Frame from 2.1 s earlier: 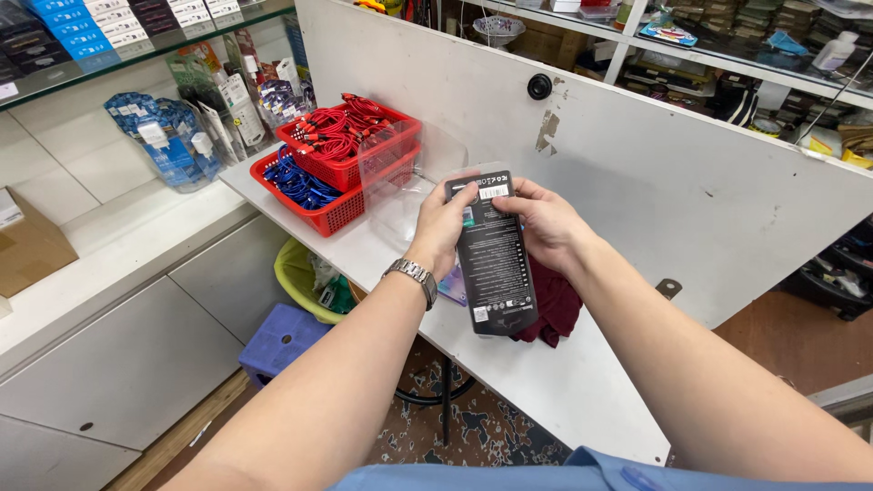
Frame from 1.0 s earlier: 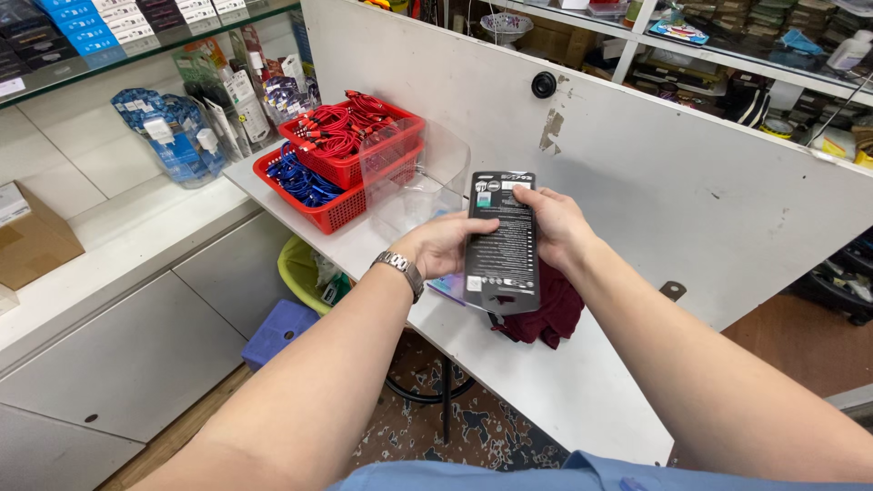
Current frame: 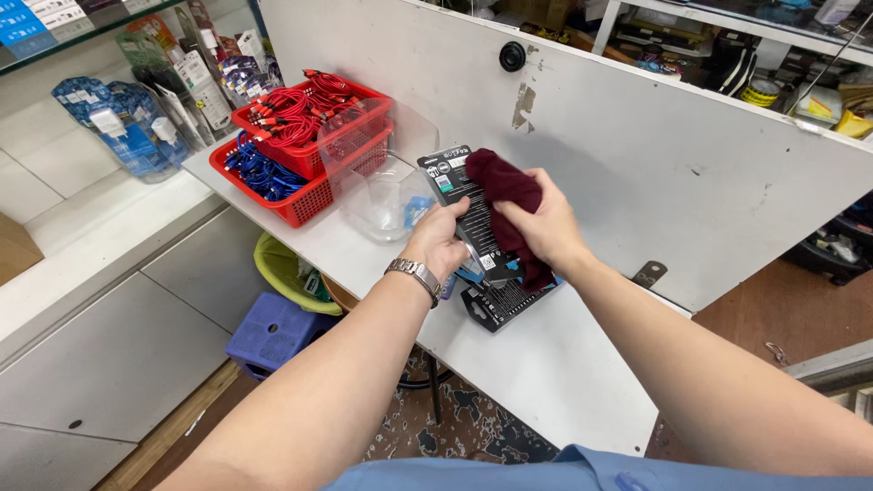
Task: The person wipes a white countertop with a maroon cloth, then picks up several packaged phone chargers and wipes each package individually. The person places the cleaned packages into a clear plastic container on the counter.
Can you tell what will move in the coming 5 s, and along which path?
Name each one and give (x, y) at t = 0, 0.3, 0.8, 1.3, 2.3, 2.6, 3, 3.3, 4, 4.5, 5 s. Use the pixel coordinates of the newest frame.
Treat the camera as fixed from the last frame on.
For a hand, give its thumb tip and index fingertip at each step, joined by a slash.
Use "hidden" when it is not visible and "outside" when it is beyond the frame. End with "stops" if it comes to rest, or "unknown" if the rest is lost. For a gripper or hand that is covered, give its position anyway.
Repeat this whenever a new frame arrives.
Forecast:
maroon cloth: (509, 205) (482, 188) (502, 190) (567, 316) stops
blue charger package with black back: (471, 215) (470, 223) (481, 223) (463, 181) (450, 177) (452, 175) (452, 163) (485, 169) (521, 246) (481, 251) (445, 260)
left hand: (466, 196)/(471, 188) (482, 204)/(490, 190) (466, 196)/(483, 194) (432, 162)/(456, 159) (417, 170)/(430, 159) (419, 166)/(431, 158) (420, 151)/(435, 142) (453, 152)/(448, 145) (524, 176)/(537, 176) (491, 176)/(499, 186) (440, 183)/(445, 195)
right hand: (497, 207)/(511, 181) (477, 183)/(497, 154) (484, 180)/(498, 164) (539, 260)/(552, 251) (502, 235)/(498, 227) (499, 237)/(495, 239) (498, 214)/(486, 229) (547, 202)/(539, 208) (551, 165)/(542, 147) (518, 182)/(502, 167) (463, 202)/(450, 182)

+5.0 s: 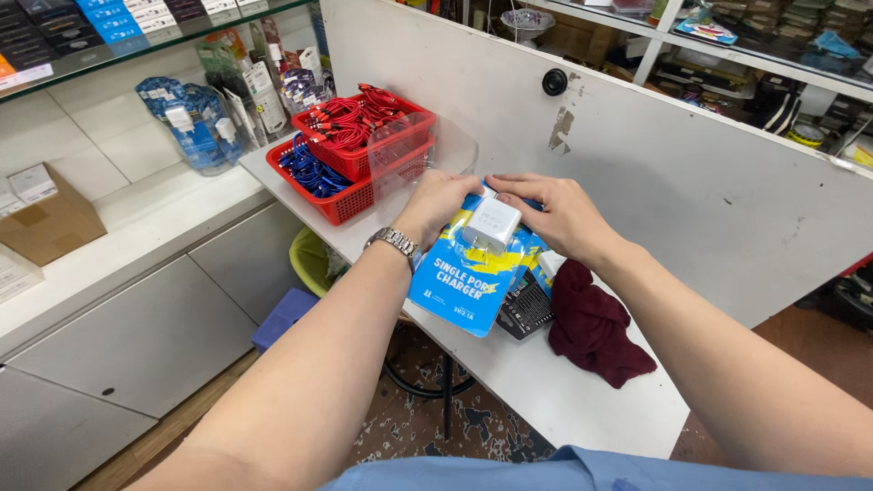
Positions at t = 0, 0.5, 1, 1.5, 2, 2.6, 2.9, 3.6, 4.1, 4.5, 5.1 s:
maroon cloth: (595, 327) (595, 327) (595, 327) (595, 327) (595, 327) (595, 327) (592, 320) (579, 211) (563, 192) (544, 211) (549, 204)
blue charger package with black back: (477, 256) (476, 244) (459, 193) (428, 132) (416, 135) (419, 191) stops
blue charger package with black back: (508, 252) (508, 252) (508, 252) (508, 252) (508, 252) (508, 252) (519, 232) (547, 234) (525, 238) (515, 201) (505, 206)
left hand: (479, 186)/(482, 198) (461, 172)/(469, 180) (405, 137)/(420, 152) (410, 124)/(413, 132) (443, 125)/(444, 131) (522, 251)/(494, 232) (521, 250)/(498, 222) (563, 221)/(537, 202) (553, 236)/(545, 198) (514, 183)/(492, 166) (470, 166)/(515, 180)
right hand: (501, 201)/(490, 183) (505, 181)/(491, 184) (493, 137)/(487, 134) (455, 110)/(455, 107) (453, 119)/(460, 104) (557, 294)/(594, 248) (591, 301)/(594, 272) (567, 198)/(569, 195) (550, 185)/(559, 172) (559, 176)/(536, 176) (551, 165)/(536, 168)

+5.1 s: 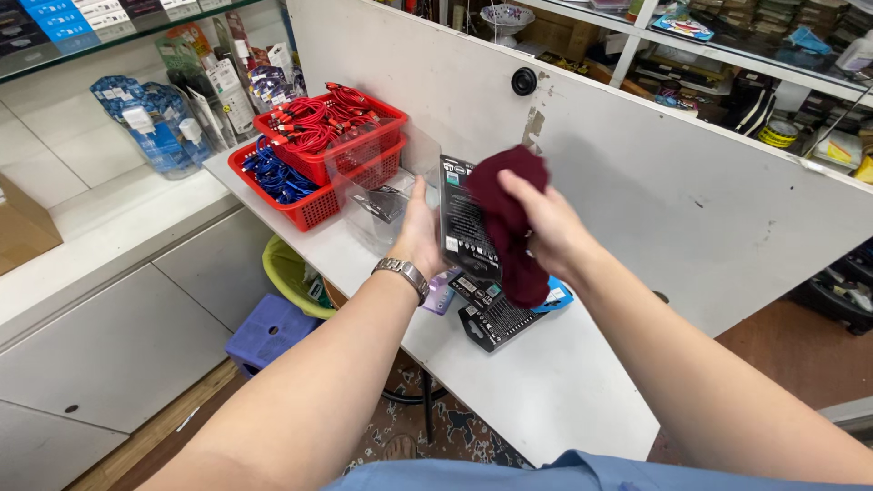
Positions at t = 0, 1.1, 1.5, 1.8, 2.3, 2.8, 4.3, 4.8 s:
maroon cloth: (510, 218) (526, 248) (503, 200) (502, 243) (524, 313) (518, 330) stops
blue charger package with black back: (383, 203) (383, 203) (383, 203) (383, 203) (383, 203) (383, 203) (379, 175) (392, 145)
blue charger package with black back: (468, 218) (471, 196) (445, 165) (435, 193) (442, 214) (461, 196) (383, 143) (380, 179)
left hand: (429, 178)/(477, 191) (440, 165)/(464, 173) (475, 153)/(511, 171) (434, 178)/(474, 190) (423, 166)/(474, 201) (360, 182)/(379, 211) (351, 99)/(375, 120) (376, 147)/(369, 129)
right hand: (509, 178)/(497, 180) (523, 208)/(511, 208) (495, 235)/(519, 193) (489, 255)/(515, 206) (503, 306)/(522, 288) (492, 166)/(493, 165) (411, 164)/(400, 167) (392, 158)/(390, 179)

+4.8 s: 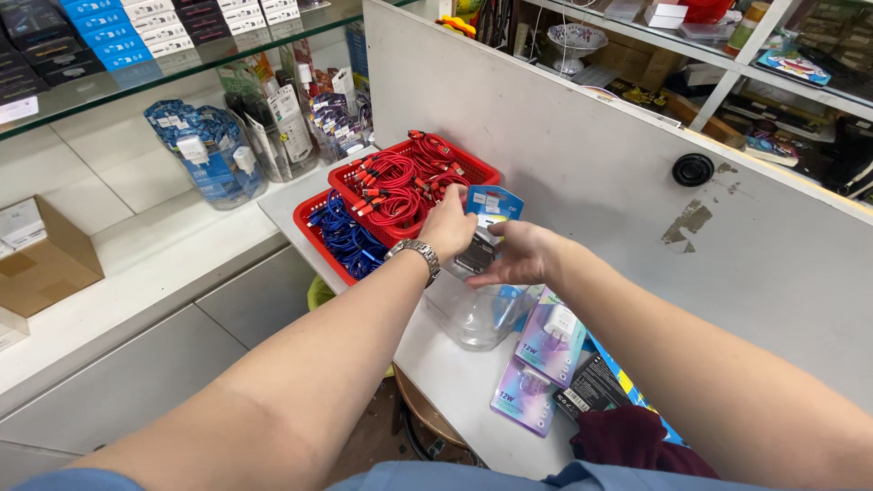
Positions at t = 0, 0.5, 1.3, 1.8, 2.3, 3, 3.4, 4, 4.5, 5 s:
maroon cloth: (630, 443) (630, 443) (630, 443) (634, 458) (657, 407) (672, 413) (698, 384) (695, 375) (657, 331) (675, 371)
blue charger package with black back: (492, 211) (503, 279) stops
blue charger package with black back: (476, 251) (466, 260) (467, 290) stops
blue charger package with black back: (630, 386) (630, 386) (630, 386) (630, 386) (637, 363) (651, 348) (680, 320) (667, 348) (660, 368) (649, 399)
left hand: (475, 214)/(465, 189) (452, 211)/(451, 208) (604, 328)/(598, 324) (599, 362)/(585, 360) (644, 370)/(619, 370) (647, 359)/(629, 370) (657, 326)/(677, 327) (626, 318)/(637, 319) (621, 338)/(630, 325) (610, 320)/(620, 308)
right hand: (494, 229)/(484, 249) (477, 252)/(460, 238) (628, 348)/(624, 343) (670, 475)/(662, 429) (667, 450)/(690, 387) (697, 437)/(696, 395) (741, 406)/(743, 362) (747, 357)/(720, 325) (699, 315)/(664, 298) (713, 317)/(673, 312)

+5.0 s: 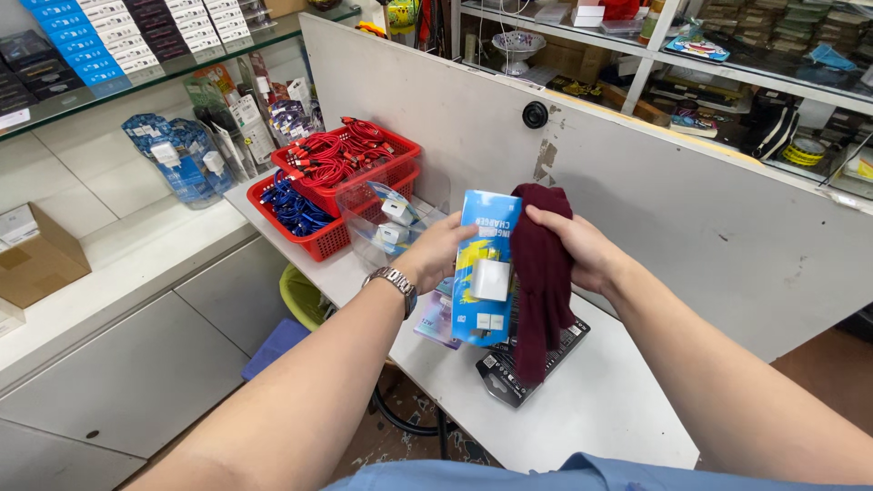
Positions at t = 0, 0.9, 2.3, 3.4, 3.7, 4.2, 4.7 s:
maroon cloth: (542, 273) (540, 279) (528, 298) (518, 303) (530, 306) (539, 301) (540, 290)
blue charger package with black back: (486, 269) (501, 263) (484, 226) (479, 214) (498, 219) (489, 220) (501, 236)
left hand: (476, 230)/(489, 224) (490, 225)/(474, 215) (485, 205)/(492, 209) (465, 214)/(490, 218) (511, 231)/(508, 224) (500, 236)/(502, 229) (498, 263)/(504, 244)
right hand: (531, 208)/(516, 215) (519, 232)/(518, 232) (512, 252)/(513, 246) (509, 265)/(508, 255) (525, 260)/(524, 248) (541, 243)/(540, 240) (546, 235)/(542, 234)

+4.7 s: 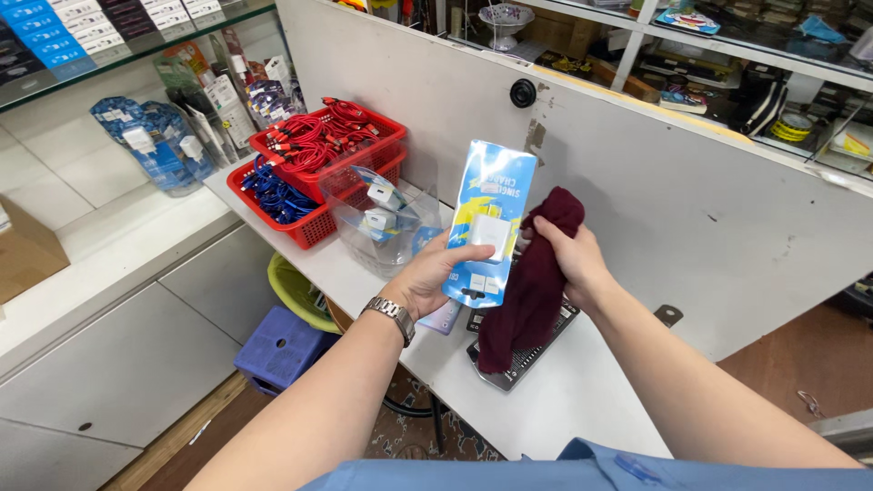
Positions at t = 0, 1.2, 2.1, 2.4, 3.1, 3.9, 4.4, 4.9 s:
maroon cloth: (532, 280) (449, 300) stops
blue charger package with black back: (383, 194) (362, 185) (312, 154) (312, 154) (312, 154) (312, 154) (312, 154) (314, 144)
blue charger package with black back: (379, 222) (375, 223) (376, 228) (376, 230) (377, 224) (370, 223) (365, 206) (372, 207)
blue charger package with black back: (490, 225) (369, 137) (316, 135) stops
left hand: (489, 252)/(495, 232) (367, 182)/(370, 178) (341, 182)/(333, 167) (348, 203)/(341, 187) (345, 201)/(344, 188) (344, 201)/(343, 187) (348, 199)/(346, 187) (358, 182)/(334, 182)
right hand: (538, 221)/(534, 220) (432, 126)/(425, 109) (361, 197)/(366, 191) (361, 211)/(377, 227) (376, 225)/(375, 237) (383, 225)/(373, 236) (371, 211)/(373, 220) (375, 213)/(370, 213)

